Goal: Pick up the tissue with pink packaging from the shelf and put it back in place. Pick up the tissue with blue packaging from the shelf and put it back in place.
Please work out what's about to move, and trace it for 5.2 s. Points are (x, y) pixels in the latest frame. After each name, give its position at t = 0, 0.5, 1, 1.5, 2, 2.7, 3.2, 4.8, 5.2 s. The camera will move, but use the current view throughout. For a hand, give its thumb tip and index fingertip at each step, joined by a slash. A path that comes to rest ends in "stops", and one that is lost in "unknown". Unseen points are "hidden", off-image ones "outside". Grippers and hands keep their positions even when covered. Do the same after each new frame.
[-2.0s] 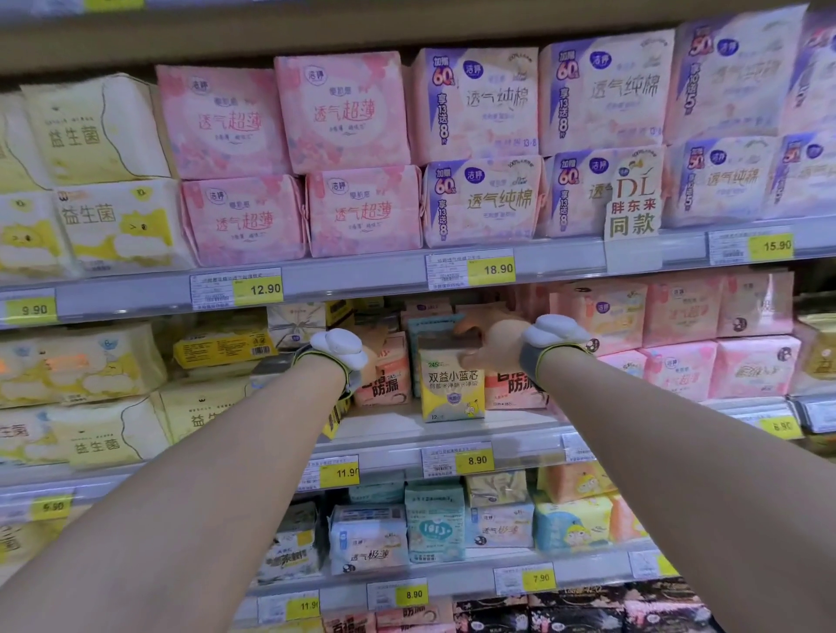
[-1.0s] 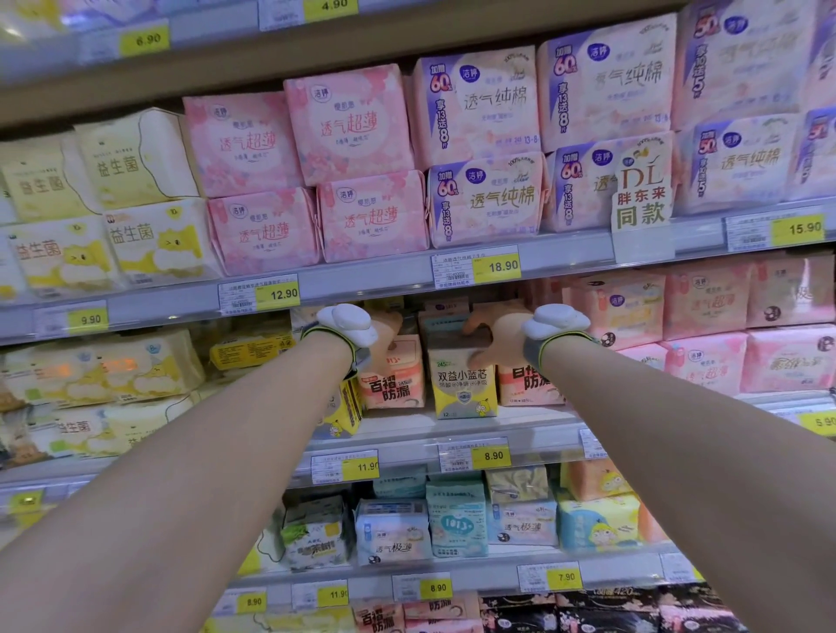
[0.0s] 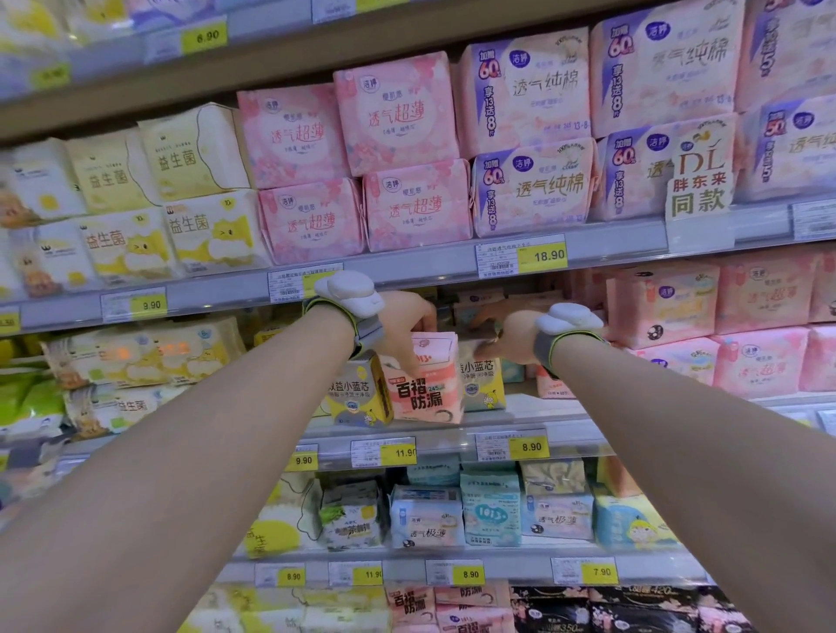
pink tissue pack with black lettering: (423, 378) (407, 387) (401, 377) (401, 360) (415, 359) (443, 359) (438, 363) (496, 363) (498, 357)
gray and yellow tissue pack with green label: (475, 375) (457, 381) (451, 379) (450, 372) hidden hidden hidden hidden hidden
teal blue 1813 tissue pack: (485, 324) (485, 324) (485, 324) (485, 324) (492, 351) (495, 346) (491, 342) (573, 340) (581, 344)
left hand: (420, 376)/(428, 334) (409, 386)/(413, 345) (405, 380)/(407, 337) (407, 365)/(406, 326) (423, 360)/(420, 325) (447, 355)/(442, 322) (444, 361)/(439, 322) (500, 345)/(474, 335) unknown
right hand: (473, 350)/(476, 329) (444, 360)/(442, 337) (434, 355)/(436, 333) (438, 343)/(436, 329) (465, 311)/(462, 310) (502, 333)/(503, 303) (498, 321)/(504, 300) (588, 280)/(600, 299) (592, 289)/(599, 299)

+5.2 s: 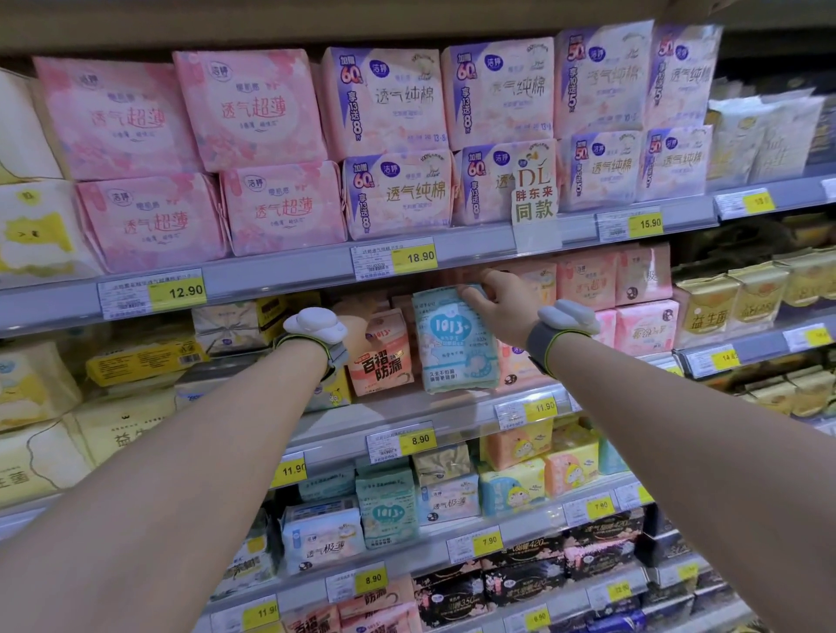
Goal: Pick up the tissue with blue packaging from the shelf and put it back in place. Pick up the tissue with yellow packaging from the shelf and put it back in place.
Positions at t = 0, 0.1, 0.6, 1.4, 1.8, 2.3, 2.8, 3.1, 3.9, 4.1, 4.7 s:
teal blue 1813 tissue pack: (455, 338) (453, 337) (445, 337) (386, 361) (347, 374) (321, 385) (326, 400) (326, 413) (332, 455) (338, 468) (328, 530)
right hand: (460, 287)/(466, 296) (458, 287)/(465, 297) (450, 289)/(455, 297) (391, 314)/(394, 313) (351, 326)/(370, 345) (324, 334)/(341, 350) (328, 344)/(346, 363) (328, 357)/(334, 366) (339, 397)/(340, 401) (342, 414)/(344, 412) (334, 480)/(337, 470)

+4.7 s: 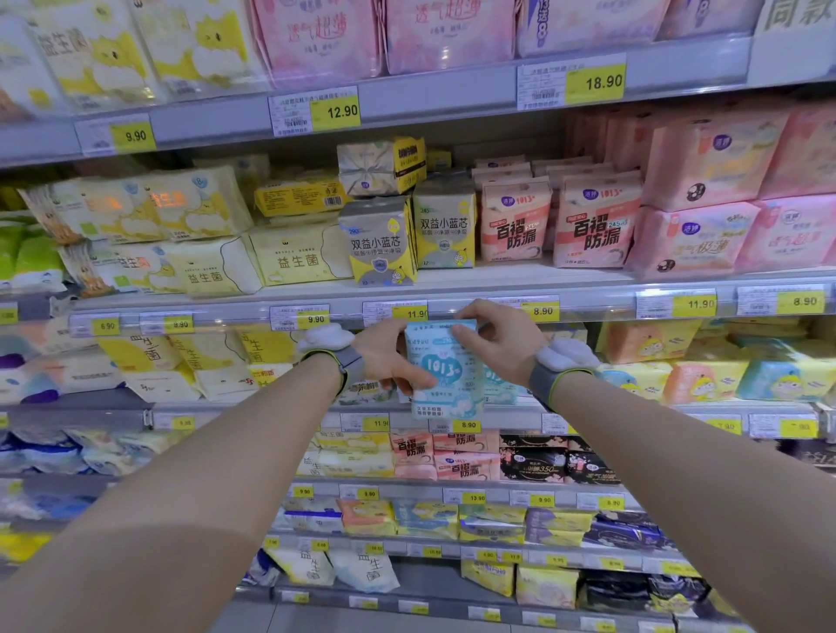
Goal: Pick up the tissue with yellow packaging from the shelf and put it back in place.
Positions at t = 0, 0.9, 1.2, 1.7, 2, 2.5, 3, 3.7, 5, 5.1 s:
teal blue 1813 tissue pack: (444, 368) (402, 371) (392, 370) (382, 380) (376, 388) (384, 396) (404, 392) (430, 369) (440, 369) (440, 369)
light blue tissue pack: (431, 378) (431, 378) (431, 378) (431, 378) (433, 378) (434, 357) (473, 362) (510, 381) (529, 393) (534, 392)
left hand: (434, 382)/(424, 348) (394, 384)/(382, 367) (386, 382)/(372, 376) (376, 392)/(366, 366) (369, 399)/(357, 371) (379, 410)/(363, 379) (399, 405)/(385, 374) (425, 378)/(404, 363) (443, 396)/(433, 401) (456, 385)/(448, 390)
right hand: (456, 326)/(459, 320) (455, 365)/(454, 354) (445, 376)/(454, 364) (447, 378)/(456, 368) (446, 371)/(451, 358) (445, 343)/(460, 344) (487, 341)/(498, 338) (528, 362)/(533, 351) (537, 371)/(540, 358) (545, 372)/(548, 358)

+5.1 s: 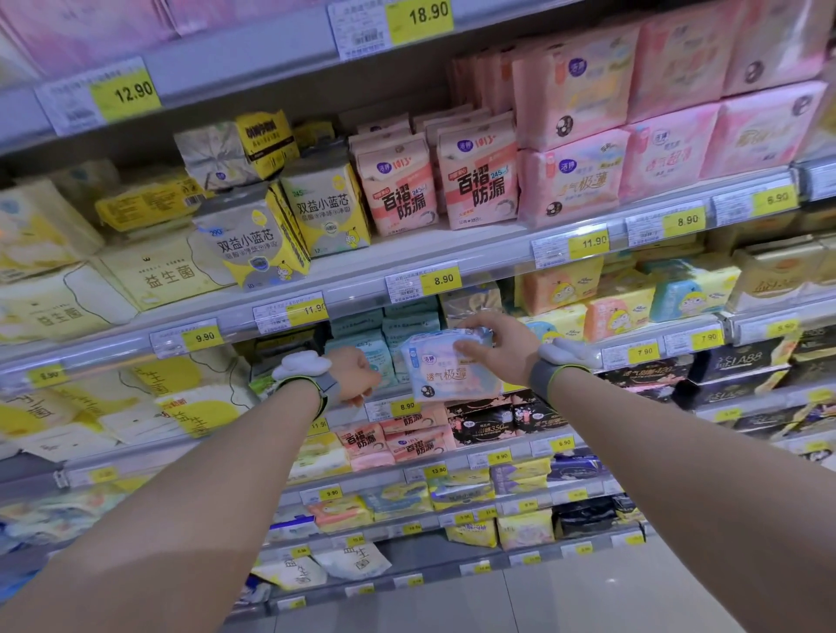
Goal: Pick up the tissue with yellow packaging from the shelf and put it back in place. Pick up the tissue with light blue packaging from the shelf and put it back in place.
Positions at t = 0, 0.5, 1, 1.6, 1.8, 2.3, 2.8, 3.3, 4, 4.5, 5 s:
light blue tissue pack: (451, 364) (508, 358) (548, 351) (543, 345) (538, 342) (538, 344) (515, 354) (481, 338) (454, 328) stops
yellow and gray tissue pack: (470, 305) (470, 305) (482, 299) (481, 299) (482, 299) (474, 311) (435, 332) (396, 328) (338, 209) (328, 211) (328, 219)
left hand: (377, 373)/(368, 380) (463, 314)/(431, 331) (507, 294)/(478, 322) (489, 289)/(472, 322) (482, 294)/(468, 325) (455, 305)/(440, 325) (400, 321)/(406, 324) (355, 289)/(351, 317) (311, 150)/(284, 189) (333, 146)/(292, 170) (338, 141)/(302, 180)
right hand: (459, 341)/(463, 326) (519, 337)/(522, 325) (562, 327)/(565, 319) (555, 321)/(558, 314) (550, 317)/(554, 310) (549, 308)/(551, 306) (519, 318)/(520, 315) (473, 300)/(477, 296) (462, 294)/(461, 294) (455, 294)/(464, 298) (457, 294)/(464, 299)

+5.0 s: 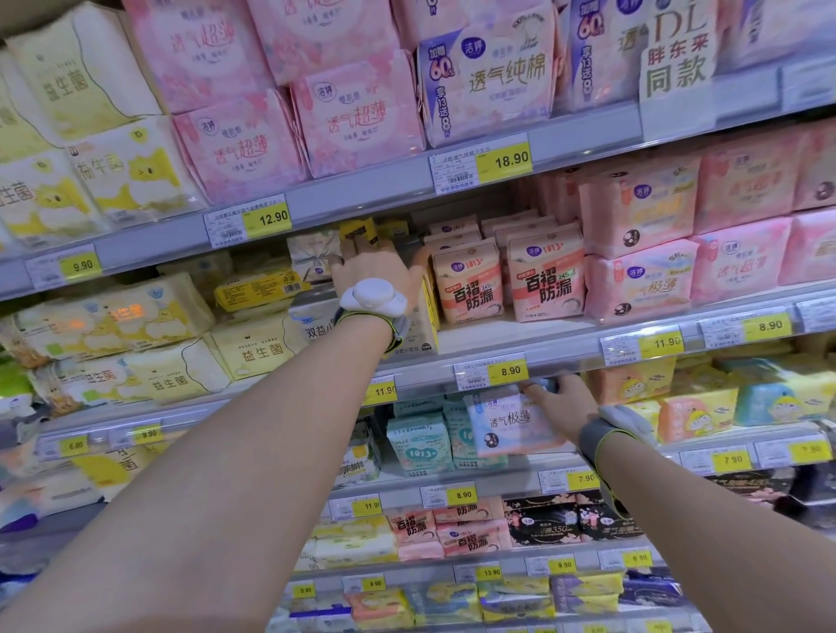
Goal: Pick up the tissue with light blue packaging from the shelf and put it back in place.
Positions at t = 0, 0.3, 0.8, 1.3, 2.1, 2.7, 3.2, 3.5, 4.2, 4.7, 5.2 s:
light blue tissue pack: (515, 419) (520, 418) (531, 428) (537, 453) (529, 447) (537, 445) (557, 445) (561, 449) (583, 449) (577, 452) (543, 456)
orange and yellow cartoon tissue pack: (631, 381) (631, 381) (631, 381) (631, 381) (635, 382) (626, 384) (660, 381) (709, 373) (704, 368) (710, 366) (711, 365)
left hand: (422, 249)/(388, 279) (441, 278)/(428, 291) (490, 420)/(476, 418) (525, 460)/(496, 420) (521, 460)/(499, 429) (528, 458)/(506, 427) (550, 458)/(528, 425) (555, 463)/(530, 427) (577, 462)/(549, 425) (572, 463)/(545, 426) (535, 468)/(510, 433)
right hand: (521, 384)/(528, 389) (528, 384)/(531, 386) (537, 390)/(548, 387) (545, 414)/(551, 403) (606, 387)/(675, 374) (598, 389)/(659, 373) (636, 382)/(702, 364) (680, 369)/(763, 350) (670, 376)/(715, 390) (659, 400)/(664, 385) (602, 442)/(608, 412)

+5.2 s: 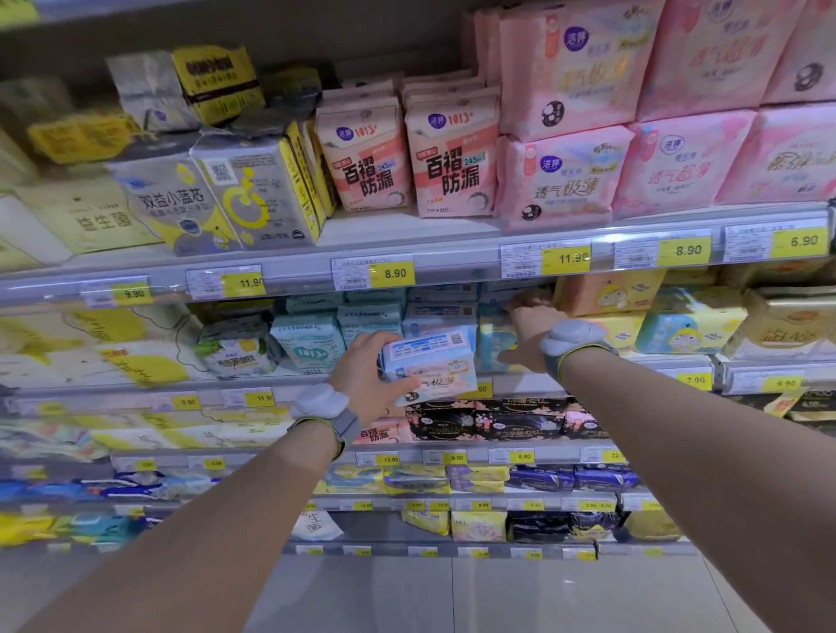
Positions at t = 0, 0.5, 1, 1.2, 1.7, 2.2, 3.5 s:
light blue tissue pack: (430, 367) (419, 358) (440, 357) (455, 352) (511, 331) (530, 328) (532, 337)
blue and yellow cartoon tissue pack: (513, 339) (513, 337) (529, 336) (551, 343) (607, 362) (624, 362) (682, 358)
left hand: (417, 378)/(401, 341) (407, 374)/(386, 343) (428, 370)/(414, 336) (447, 365)/(432, 331) (504, 342)/(483, 316) (527, 333)/(508, 301) (557, 324)/(545, 316)
right hand: (497, 358)/(514, 328) (501, 349)/(515, 317) (507, 332)/(544, 316) (528, 342)/(560, 302) (576, 367)/(592, 320) (593, 364)/(606, 314) (648, 364)/(663, 310)

